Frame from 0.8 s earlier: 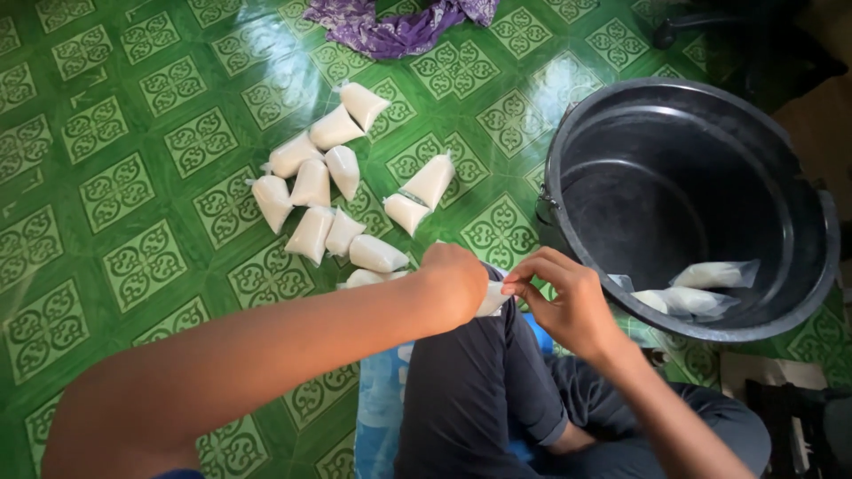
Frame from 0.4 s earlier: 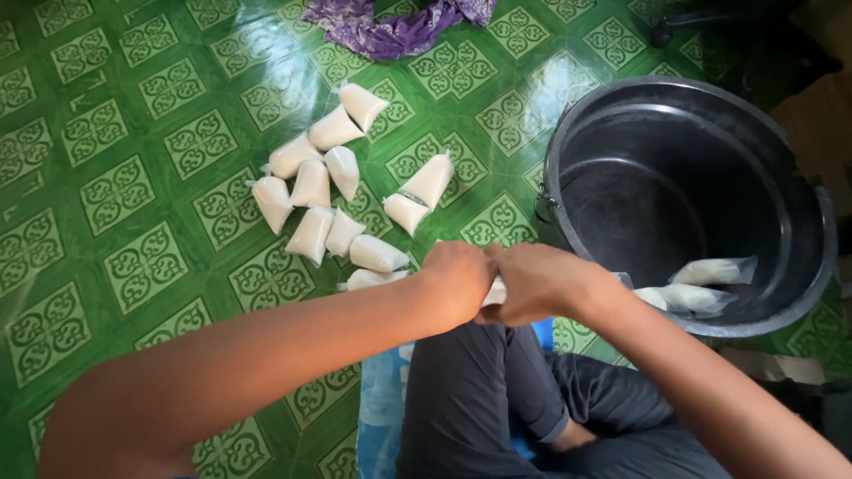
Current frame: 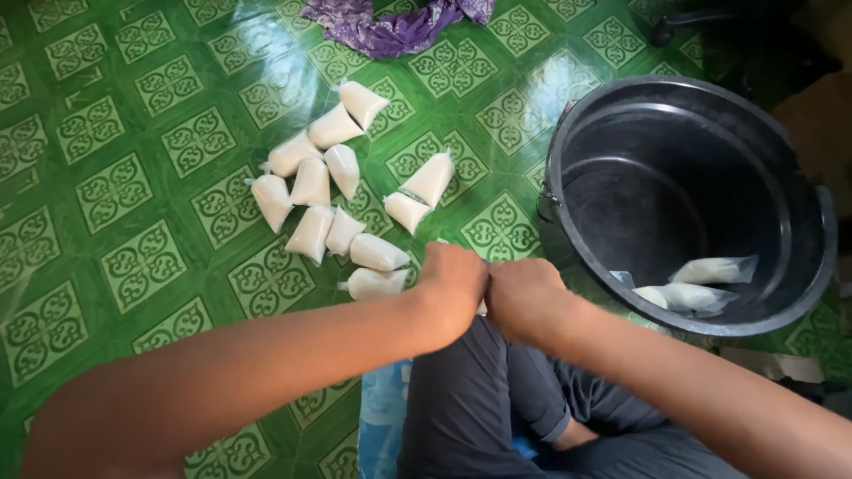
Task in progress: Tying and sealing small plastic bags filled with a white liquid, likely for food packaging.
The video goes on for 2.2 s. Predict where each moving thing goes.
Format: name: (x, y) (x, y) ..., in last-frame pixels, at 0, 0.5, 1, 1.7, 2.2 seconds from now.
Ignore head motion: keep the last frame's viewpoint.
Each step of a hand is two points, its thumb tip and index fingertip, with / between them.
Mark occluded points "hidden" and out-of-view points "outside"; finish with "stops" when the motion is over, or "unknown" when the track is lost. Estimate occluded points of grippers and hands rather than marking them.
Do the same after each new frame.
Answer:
small plastic bag of white liquid: (482, 305) (490, 324) (501, 355) (518, 325) (522, 339)
left hand: (459, 276)/(463, 296) (481, 304)/(465, 308) (466, 316)/(455, 322) (496, 280)/(480, 306) (488, 314)/(487, 315)
right hand: (496, 305)/(507, 302) (525, 311)/(527, 316) (541, 336)/(553, 330) (556, 329)/(550, 317) (543, 333)/(569, 349)

